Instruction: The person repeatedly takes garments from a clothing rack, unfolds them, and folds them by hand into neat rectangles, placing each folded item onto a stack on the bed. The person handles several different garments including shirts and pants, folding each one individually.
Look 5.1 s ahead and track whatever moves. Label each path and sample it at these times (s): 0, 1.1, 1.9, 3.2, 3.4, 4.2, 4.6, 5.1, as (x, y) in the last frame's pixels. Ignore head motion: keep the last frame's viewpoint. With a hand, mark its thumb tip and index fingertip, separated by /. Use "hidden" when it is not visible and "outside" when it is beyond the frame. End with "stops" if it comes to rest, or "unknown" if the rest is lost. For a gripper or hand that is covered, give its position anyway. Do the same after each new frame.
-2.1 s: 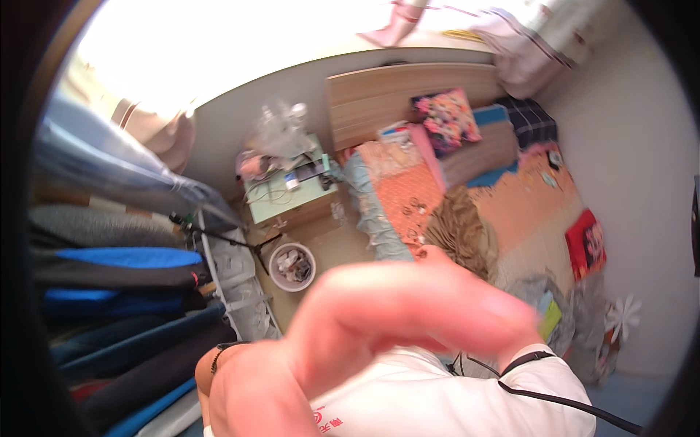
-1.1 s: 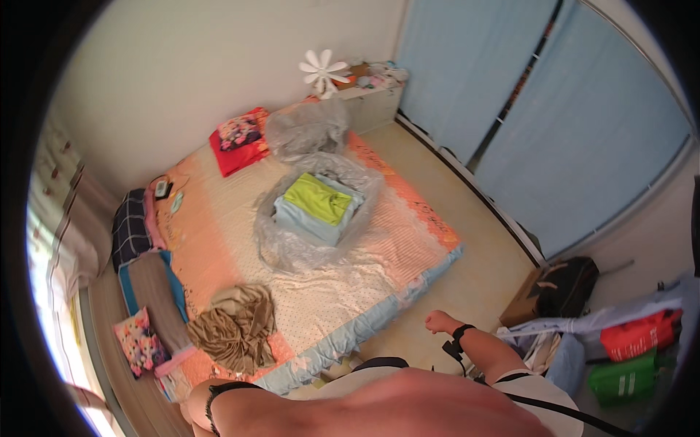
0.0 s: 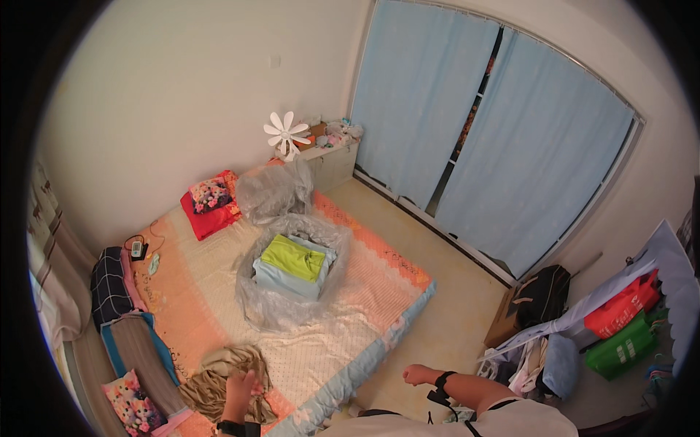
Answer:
brown T-shirt: (217, 388) (217, 388) (229, 391) (274, 390) (286, 362) (340, 319) (331, 304) (302, 304)
left hand: (255, 375)/(256, 384) (262, 425)/(262, 426) (245, 399)/(243, 397) (241, 410)/(239, 404) (226, 388)/(220, 377) (282, 321)/(270, 316) (267, 312)/(261, 308) (252, 309)/(246, 303)
right hand: (406, 380)/(405, 380) (416, 392)/(415, 392) (424, 388)/(423, 385) (309, 328)/(309, 332) (315, 310)/(317, 314) (383, 251)/(382, 245) (367, 238)/(365, 237) (350, 243)/(352, 241)

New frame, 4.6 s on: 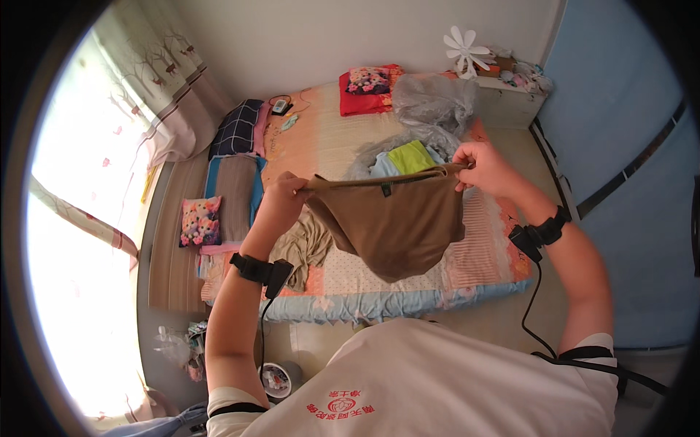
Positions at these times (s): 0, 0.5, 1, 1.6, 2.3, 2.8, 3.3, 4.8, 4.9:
brown T-shirt: (392, 224) (359, 206) (330, 200) (331, 232) (354, 263) (357, 264) (366, 273) (405, 174) (405, 174)
left hand: (309, 193)/(307, 187) (296, 183)/(296, 177) (285, 170)/(288, 168) (327, 272)/(325, 267) (351, 289)/(351, 287) (351, 281)/(340, 283) (357, 281)/(358, 282) (381, 292)/(376, 295) (392, 273)/(393, 275)
right hand: (455, 178)/(455, 176) (430, 171)/(432, 170) (360, 150)/(360, 146) (374, 248)/(376, 240) (380, 275)/(379, 274) (378, 274)/(384, 269) (384, 275)/(383, 277) (482, 326)/(483, 326) (488, 330)/(489, 329)

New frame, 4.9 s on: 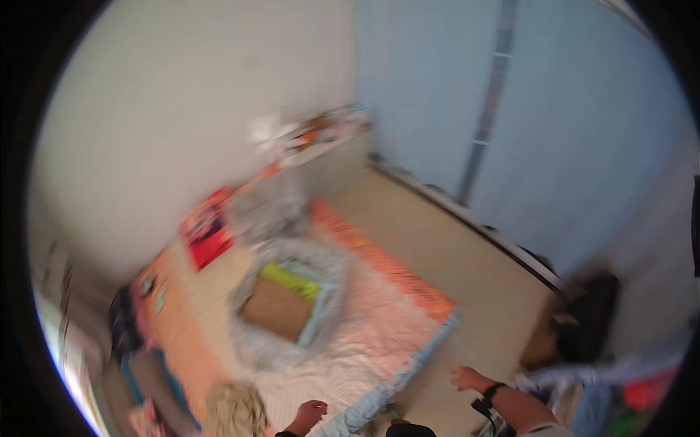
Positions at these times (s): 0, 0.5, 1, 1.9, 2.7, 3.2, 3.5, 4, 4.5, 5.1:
left hand: (325, 407)/(328, 407) outside unknown
right hand: (450, 383)/(452, 379) outside unknown

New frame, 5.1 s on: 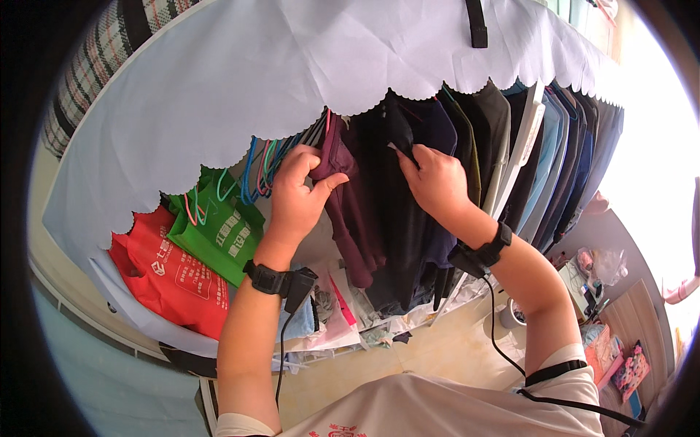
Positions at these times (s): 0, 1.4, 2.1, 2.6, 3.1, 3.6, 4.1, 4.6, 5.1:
maroon shirt: (350, 208) (348, 222) (357, 255) (358, 294) (384, 307) (368, 312) (334, 331) (342, 308) (373, 321)
black SPORT shirt: (394, 202) (396, 198) (396, 240) (396, 240) (391, 168) (376, 196) (352, 205) (367, 204) (334, 129)
olive green and black shirt: (465, 142) (465, 142) (465, 142) (465, 142) (465, 142) (465, 142) (465, 142) (465, 142) (445, 200)
left hand: (345, 175)/(319, 170) (338, 195)/(324, 203) (347, 179)/(347, 170) (368, 224)/(363, 213) (385, 192)/(367, 210) (365, 207)/(352, 222) (321, 195)/(312, 212) (324, 206)/(312, 220) (423, 227)/(411, 190)
right hand: (399, 157)/(419, 168) (422, 157)/(426, 164) (322, 160)/(327, 134) (423, 130)/(425, 115) (446, 147)/(465, 140) (380, 105)/(382, 111) (353, 111)/(351, 110) (361, 115)/(364, 104) (441, 128)/(439, 100)

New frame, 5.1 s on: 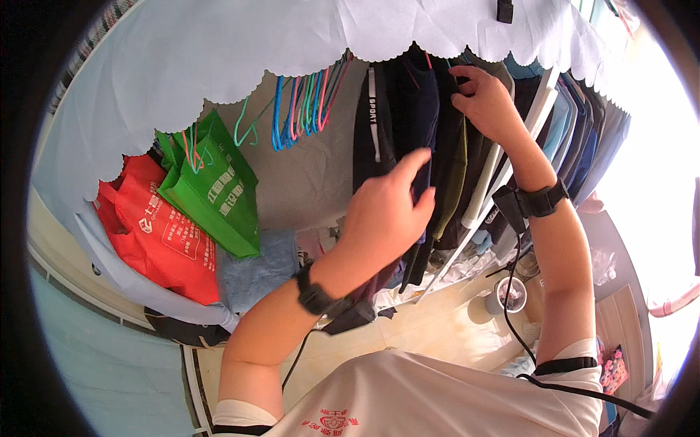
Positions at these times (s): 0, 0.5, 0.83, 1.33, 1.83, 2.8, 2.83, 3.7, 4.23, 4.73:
maroon shirt: (370, 286) (447, 232) (419, 201) (362, 203) (371, 204) (370, 206) (371, 206) (375, 206) (384, 214) (381, 233)
navy blue shirt: (419, 115) (436, 94) (408, 100) (383, 105) (382, 110) (387, 110) (386, 110) (392, 115) (394, 112) (396, 140)
olive green and black shirt: (451, 169) (461, 156) (452, 160) (419, 160) (417, 166) (436, 164) (435, 163) (445, 177) (432, 190) (416, 232)
left hand: (428, 191)/(420, 153) (455, 106)/(444, 95) (417, 102)/(412, 102) (373, 98)/(376, 101) (366, 99)/(369, 102) (364, 103)/(374, 100) (363, 103)/(374, 101) (367, 109)/(370, 115) (370, 111)/(357, 128) (372, 149)/(360, 156)
right hand: (454, 97)/(453, 71) (464, 109)/(454, 75) (476, 111)/(465, 82) (439, 89)/(428, 61) (411, 100)/(424, 84) (414, 83)/(425, 62) (413, 84)/(425, 62) (446, 115)/(456, 102) (446, 132)/(448, 128) (421, 178)/(422, 172)

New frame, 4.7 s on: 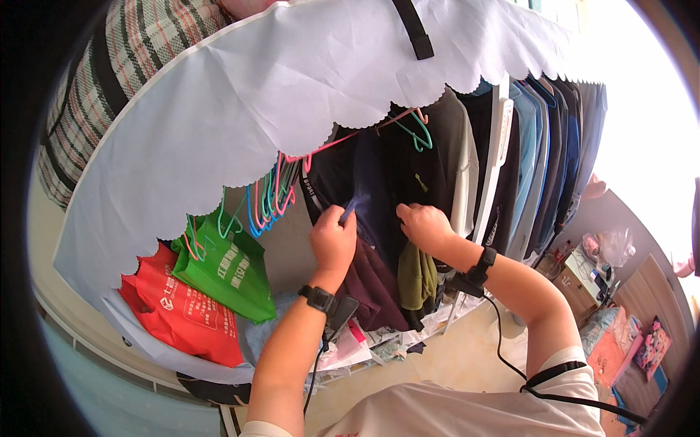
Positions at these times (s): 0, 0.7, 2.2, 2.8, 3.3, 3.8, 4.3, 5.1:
maroon shirt: (372, 286) hidden hidden hidden outside stops
navy blue shirt: (370, 197) (381, 340) hidden hidden hidden hidden hidden hidden
olive green and black shirt: (416, 273) hidden hidden (587, 436) (569, 427) stops
left hand: (351, 209)/(342, 218) (475, 366)/(473, 362) (529, 351)/(531, 348) (460, 373)/(459, 370) (397, 344)/(397, 344) (377, 292)/(377, 285) (385, 283)/(384, 275) (393, 286)/(395, 274)
right hand: (406, 223)/(406, 217) (463, 377)/(439, 342) unknown

